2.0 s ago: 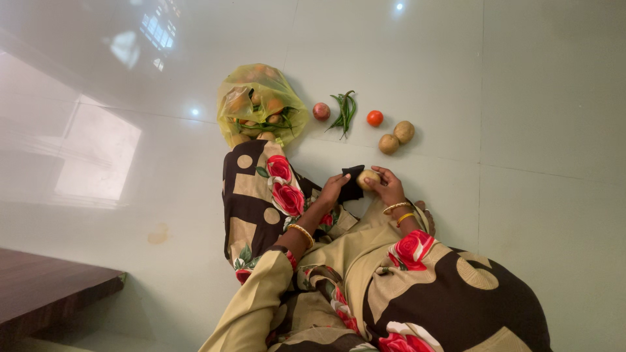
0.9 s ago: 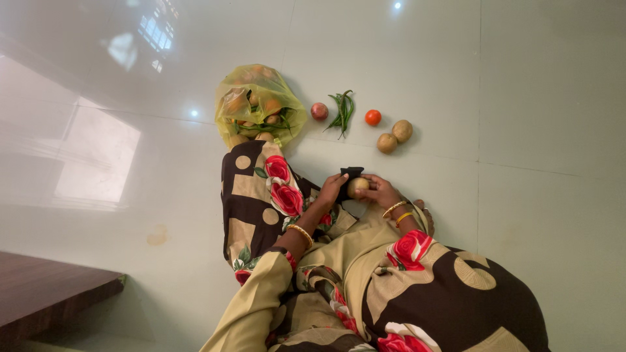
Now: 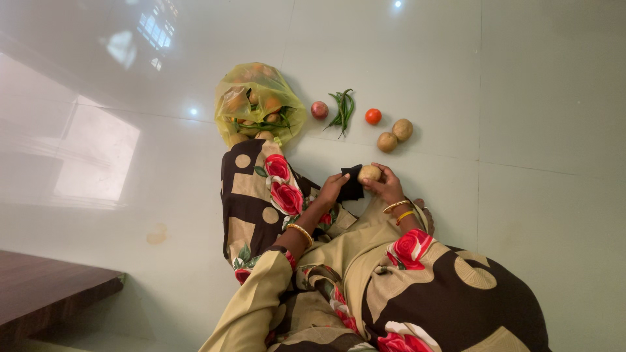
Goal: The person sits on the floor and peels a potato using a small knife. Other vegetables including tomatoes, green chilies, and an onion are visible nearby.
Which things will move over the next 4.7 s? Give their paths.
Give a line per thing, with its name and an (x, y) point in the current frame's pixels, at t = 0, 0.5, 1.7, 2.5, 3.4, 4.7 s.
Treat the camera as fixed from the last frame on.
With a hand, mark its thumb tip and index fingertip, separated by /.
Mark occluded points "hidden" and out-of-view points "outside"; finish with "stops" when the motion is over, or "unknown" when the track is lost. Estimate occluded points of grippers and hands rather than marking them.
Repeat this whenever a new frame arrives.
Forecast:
brown potato: (370, 175) (361, 181) (359, 183) (363, 178) (358, 183) (354, 181)
right hand: (366, 180)/(372, 165) (362, 188)/(365, 170) (362, 188)/(363, 174) (365, 181)/(368, 168) (362, 191)/(361, 174) (358, 192)/(359, 172)

